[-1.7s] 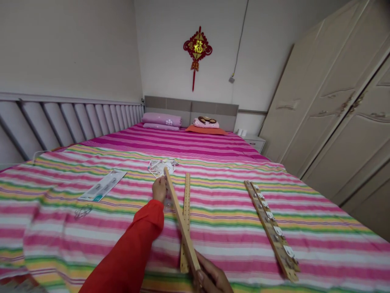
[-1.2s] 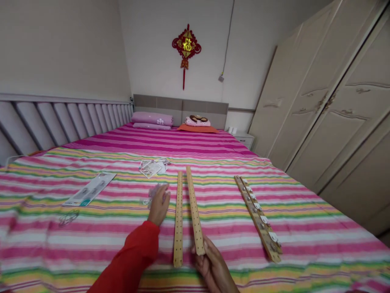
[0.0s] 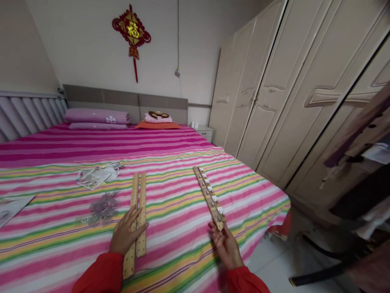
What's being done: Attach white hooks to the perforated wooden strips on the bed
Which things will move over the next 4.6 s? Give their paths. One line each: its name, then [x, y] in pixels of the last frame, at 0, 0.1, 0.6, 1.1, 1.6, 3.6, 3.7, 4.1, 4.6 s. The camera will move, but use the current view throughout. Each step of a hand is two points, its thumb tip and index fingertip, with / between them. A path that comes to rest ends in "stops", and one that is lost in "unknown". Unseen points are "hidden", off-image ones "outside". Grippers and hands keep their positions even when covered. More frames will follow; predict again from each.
perforated wooden strip: [207, 197] [206, 197] [185, 202] [132, 206] [129, 210] hidden hidden [152, 215] [150, 212]
left hand: [145, 222]/[142, 208] [144, 222]/[142, 208] [142, 218]/[140, 210] [136, 208]/[139, 207] [117, 200]/[121, 198] [103, 184]/[109, 182] [106, 186]/[108, 180] [129, 219]/[132, 210] [130, 227]/[132, 221]
right hand: [222, 220]/[217, 221] [220, 221]/[217, 220] [193, 229]/[189, 225] [132, 229]/[132, 225] [126, 235]/[126, 228] unknown

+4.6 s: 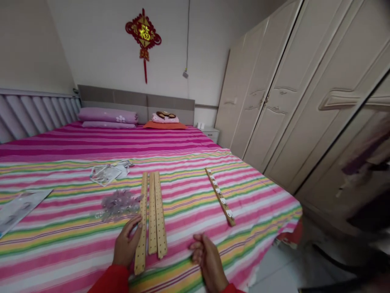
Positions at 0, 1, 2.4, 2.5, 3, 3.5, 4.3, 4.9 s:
perforated wooden strip: [219, 196] [201, 196] [137, 208] [137, 208] [139, 208] [140, 214] [142, 215] [158, 203]
left hand: [141, 225]/[142, 218] [137, 222]/[139, 221] [129, 189]/[132, 190] [125, 188]/[130, 188] [115, 183]/[125, 187] [118, 179]/[120, 179] unknown
right hand: [203, 232]/[195, 238] [208, 222]/[207, 221] [138, 230]/[138, 225] [143, 232]/[142, 225] [148, 235]/[145, 229] [155, 253]/[153, 240] [157, 247]/[153, 240] [171, 235]/[168, 233]

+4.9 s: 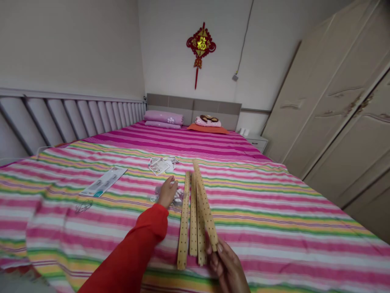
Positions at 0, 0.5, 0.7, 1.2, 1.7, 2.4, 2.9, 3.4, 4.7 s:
perforated wooden strip: [205, 206] [210, 215] stops
left hand: [176, 181]/[175, 176] [179, 214]/[179, 209] [177, 219]/[176, 215] [175, 222]/[174, 219] [174, 230]/[172, 227] [179, 289]/[178, 285] outside [174, 228]/[191, 247] [173, 214]/[174, 213]
right hand: [218, 245]/[213, 240] [220, 251]/[215, 251] [220, 252]/[214, 257] [220, 253]/[215, 259] [224, 267]/[211, 274] unknown

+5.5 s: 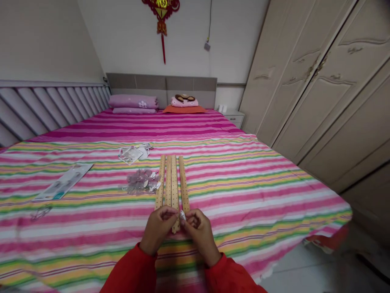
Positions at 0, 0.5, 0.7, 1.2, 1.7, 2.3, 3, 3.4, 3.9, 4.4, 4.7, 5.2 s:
small white hook: [183, 216] [186, 216] [186, 213] [191, 213] [188, 215] [188, 215] [188, 215] [188, 215] [190, 216] [187, 214] stops
left hand: [180, 214]/[177, 214] [188, 219]/[185, 224] [189, 217]/[185, 223] [186, 221]/[186, 225] [186, 235]/[187, 226] [187, 224]/[187, 214] [186, 220]/[188, 212] [186, 220]/[189, 212] [188, 220]/[191, 212] [181, 220]/[184, 205] [149, 193]/[151, 188] [147, 192]/[146, 190]
right hand: [180, 220]/[186, 218] [187, 211]/[186, 211] [187, 208]/[187, 205] [191, 207]/[192, 206] [187, 209]/[187, 208] [186, 208]/[187, 208] [187, 208]/[187, 205] [189, 208]/[189, 208] [190, 207]/[189, 209] [192, 209]/[191, 211] [193, 209]/[193, 212] [195, 208]/[194, 209]

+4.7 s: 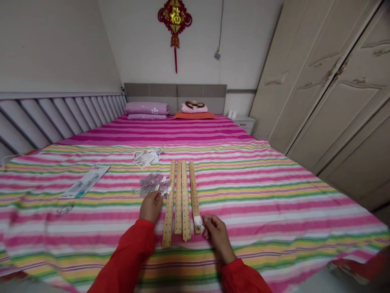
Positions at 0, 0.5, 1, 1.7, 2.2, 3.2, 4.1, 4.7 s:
small white hook: hidden [157, 193] [191, 206] [197, 204] stops
left hand: [160, 197]/[163, 193] [159, 196]/[157, 194] [193, 210]/[193, 208] [197, 205]/[196, 203] [190, 208]/[195, 202] [188, 218]/[196, 207] stops
right hand: [204, 217]/[204, 219] [206, 216]/[205, 217] [198, 207]/[195, 206] [198, 202]/[199, 201] [196, 201]/[197, 200] [197, 201]/[198, 202] [198, 210]/[197, 201] [197, 208]/[197, 201]

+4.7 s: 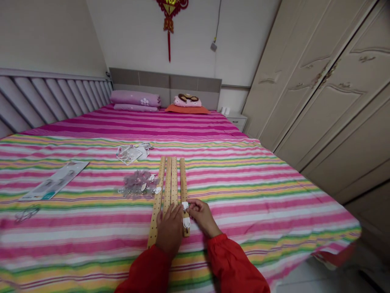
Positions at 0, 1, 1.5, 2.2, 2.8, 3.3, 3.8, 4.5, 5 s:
perforated wooden strip: [183, 195] [183, 195] [183, 196] [185, 205] stops
small white hook: [186, 222] [186, 222] [187, 223] [188, 236] stops
small white hook: [185, 206] [186, 206] [185, 207] [186, 216] stops
small white hook: hidden hidden [158, 190] [158, 190] [157, 191] [166, 193] [182, 206] [184, 209] [188, 204]
left hand: [179, 219]/[184, 206] [180, 216]/[187, 205] [178, 216]/[184, 198] [177, 222]/[183, 204] [152, 193]/[152, 197] [165, 201]/[165, 201] [182, 212]/[180, 217] [185, 217]/[183, 220] [182, 207]/[182, 204]
right hand: [186, 209]/[187, 202] [187, 206]/[182, 201] [189, 202]/[187, 198] [191, 210]/[187, 221] [192, 209]/[191, 220] [193, 209]/[190, 212] [184, 211]/[187, 201] [188, 208]/[188, 201] [189, 201]/[190, 199]

